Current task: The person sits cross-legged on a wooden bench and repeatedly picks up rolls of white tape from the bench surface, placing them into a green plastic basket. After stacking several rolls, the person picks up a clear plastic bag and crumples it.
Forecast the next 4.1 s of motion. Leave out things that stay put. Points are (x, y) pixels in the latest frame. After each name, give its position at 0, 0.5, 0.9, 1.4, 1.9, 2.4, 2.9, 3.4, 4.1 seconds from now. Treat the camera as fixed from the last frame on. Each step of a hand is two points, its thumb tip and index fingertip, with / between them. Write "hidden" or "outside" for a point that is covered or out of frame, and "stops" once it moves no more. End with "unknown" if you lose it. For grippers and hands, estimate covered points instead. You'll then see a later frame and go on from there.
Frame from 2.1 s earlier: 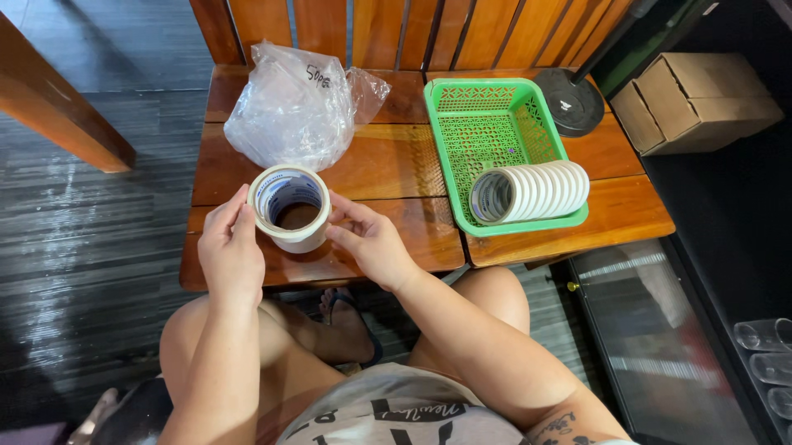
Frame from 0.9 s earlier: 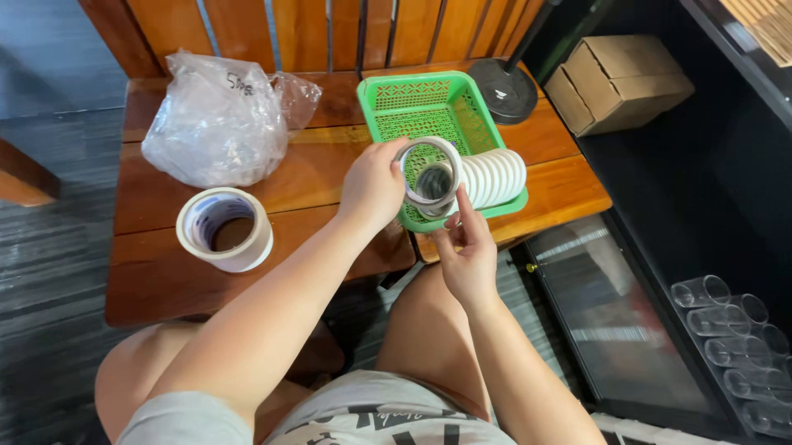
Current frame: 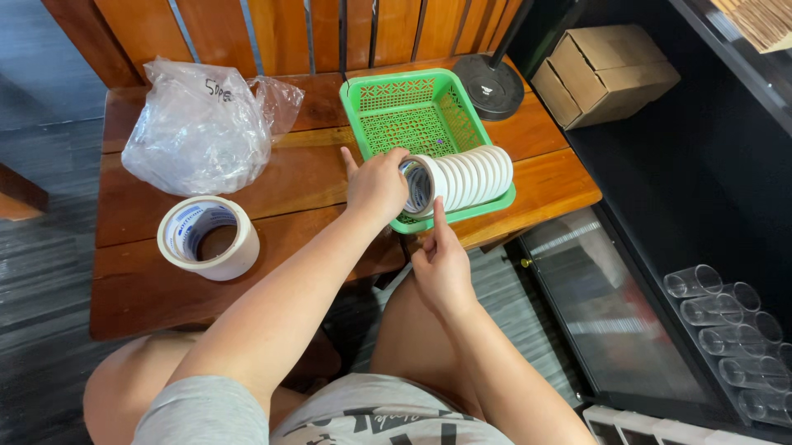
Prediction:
left hand: (399, 174)/(406, 155) (401, 180)/(407, 162) (404, 182)/(407, 163) (310, 178)/(319, 155) (118, 235)/(107, 207) (148, 241)/(145, 221) (151, 240)/(152, 223) (150, 240)/(149, 221) (176, 227)/(160, 204)
right hand: (423, 254)/(440, 201) (422, 255)/(437, 203) (421, 254)/(436, 202) (407, 232)/(430, 189) (302, 239)/(298, 206) (245, 258)/(253, 212) (239, 266)/(247, 219) (239, 264)/(246, 218) (263, 257)/(268, 215)

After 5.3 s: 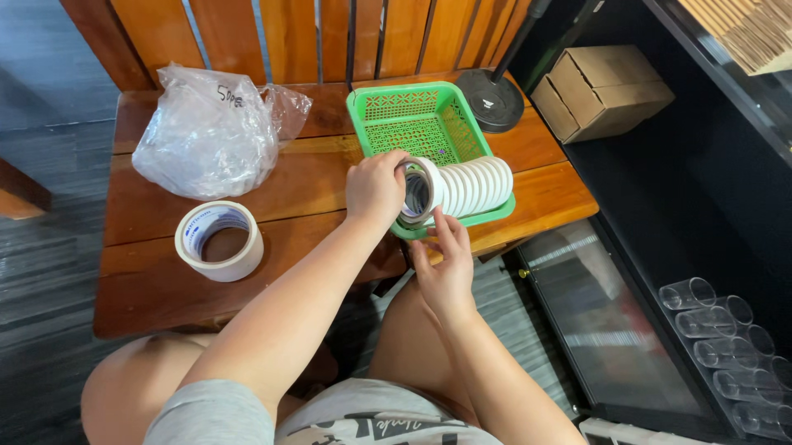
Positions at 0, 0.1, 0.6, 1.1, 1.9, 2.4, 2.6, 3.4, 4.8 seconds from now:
white tape roll: (417, 190) (416, 193) (416, 195) (415, 195) (473, 200) stops
short stack of white tape rolls: (219, 241) (219, 241) (219, 241) (219, 241) (219, 241) (219, 241) (219, 241) (219, 241) (160, 242)
green plastic basket: (427, 155) (427, 155) (427, 155) (427, 155) (425, 160) (418, 177) (420, 179) (429, 181) (429, 179)
left hand: (403, 170)/(409, 160) (402, 174)/(406, 166) (400, 179)/(404, 173) (391, 179)/(394, 158) (379, 173)/(351, 158) (334, 171)/(314, 156) (335, 193)/(325, 175) (366, 234)/(347, 211) (126, 260)/(110, 247)
right hand: (416, 244)/(440, 209) (413, 246)/(435, 211) (409, 248)/(434, 212) (431, 240)/(458, 221) (431, 238)/(441, 237) (493, 243)/(503, 230) (509, 225)/(513, 213) (525, 188)/(531, 181) (176, 231)/(187, 217)

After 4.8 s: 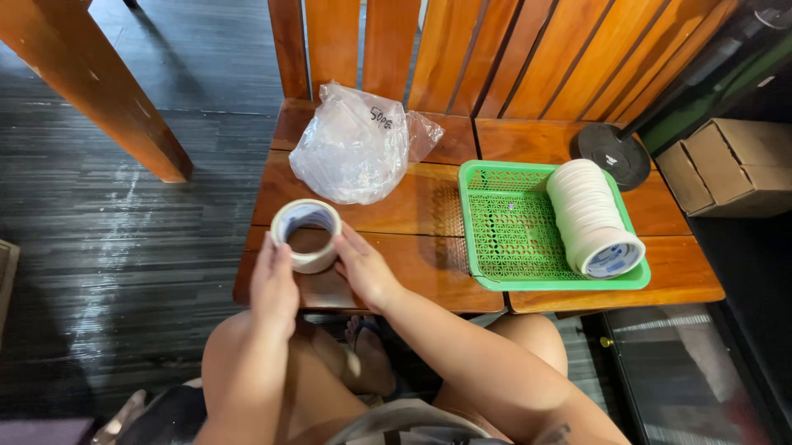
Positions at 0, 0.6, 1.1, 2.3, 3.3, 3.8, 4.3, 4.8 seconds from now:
short stack of white tape rolls: (307, 235) (276, 224) (275, 223) (284, 223) stops
clear plastic bag marked 50pcs: (355, 146) (352, 144) (354, 166) (395, 190) (410, 189) (411, 198) (412, 198) (414, 190)
left hand: (281, 244)/(267, 230) (254, 245)/(224, 236) (279, 244)/(246, 227) (384, 175)/(382, 173) (417, 137)/(408, 147) (437, 143)/(423, 147) (448, 135)/(433, 140) (439, 251)/(429, 187)
right hand: (330, 230)/(332, 217) (373, 158)/(420, 124) (375, 183)/(383, 185) (431, 210)/(433, 204) (422, 230)/(440, 208) (427, 238)/(421, 226) (423, 223)/(429, 207) (448, 183)/(443, 194)

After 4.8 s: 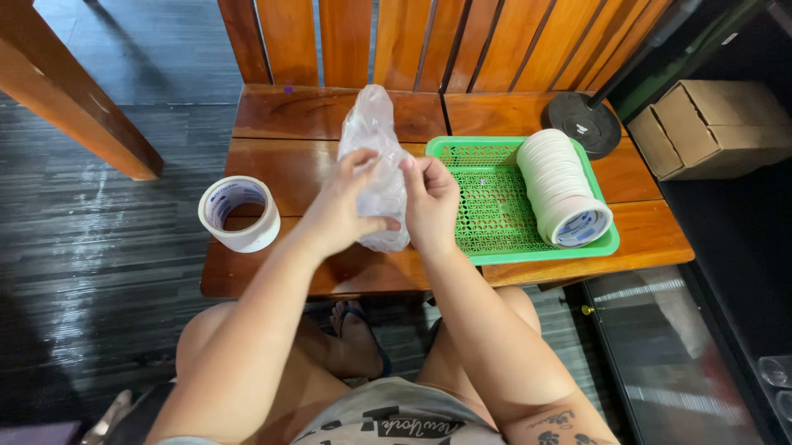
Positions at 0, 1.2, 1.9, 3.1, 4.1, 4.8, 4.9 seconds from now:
left hand: (401, 230)/(387, 166) (401, 221)/(374, 196) (385, 174)/(361, 195) (393, 167)/(370, 183) (413, 193)/(378, 137) (403, 164)/(389, 151) (395, 156)/(381, 145)
right hand: (407, 160)/(402, 171) (399, 180)/(397, 178) (395, 231)/(418, 211) (363, 237)/(414, 200) (376, 236)/(417, 199) stops

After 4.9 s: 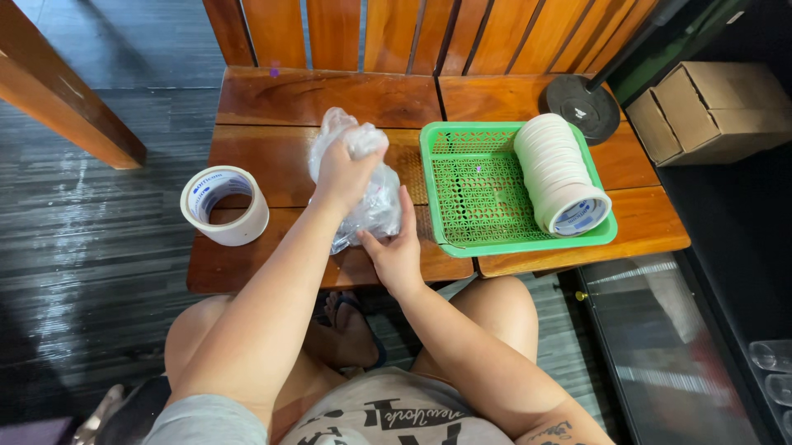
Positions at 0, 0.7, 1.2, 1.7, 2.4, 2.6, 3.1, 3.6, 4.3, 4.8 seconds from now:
left hand: (384, 146)/(369, 133) (386, 152)/(369, 141) (359, 122)/(336, 121) (372, 199)/(372, 177) (380, 175)/(372, 152) (392, 163)/(363, 142) (397, 155)/(385, 200) (394, 135)/(377, 158) (392, 150)/(376, 141) (347, 112)/(339, 104)
right hand: (363, 232)/(410, 187) (355, 237)/(401, 193) (363, 239)/(406, 200) (372, 230)/(402, 202) (365, 229)/(402, 199) (365, 227)/(401, 201) (364, 217)/(399, 194) (361, 223)/(405, 189) (359, 228)/(374, 204) (361, 228)/(379, 206)

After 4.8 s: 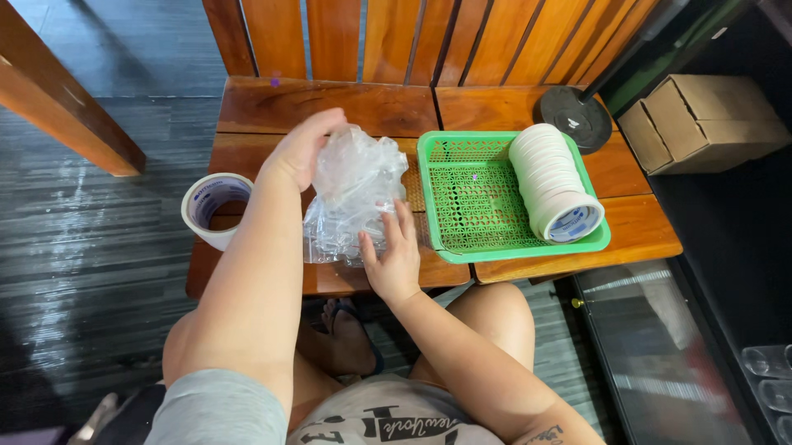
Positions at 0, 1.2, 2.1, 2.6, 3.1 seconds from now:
clear plastic bag marked 50pcs: (358, 173) (378, 168) (372, 144) (386, 145) (379, 106)
left hand: (349, 121)/(341, 114) (368, 88)/(370, 95) (318, 62)/(322, 86) (367, 75)/(364, 71) (328, 26)/(327, 12)
right hand: (361, 234)/(379, 213) (368, 237)/(377, 235) (364, 231)/(382, 234) (365, 230)/(381, 222) (365, 232)/(388, 203)

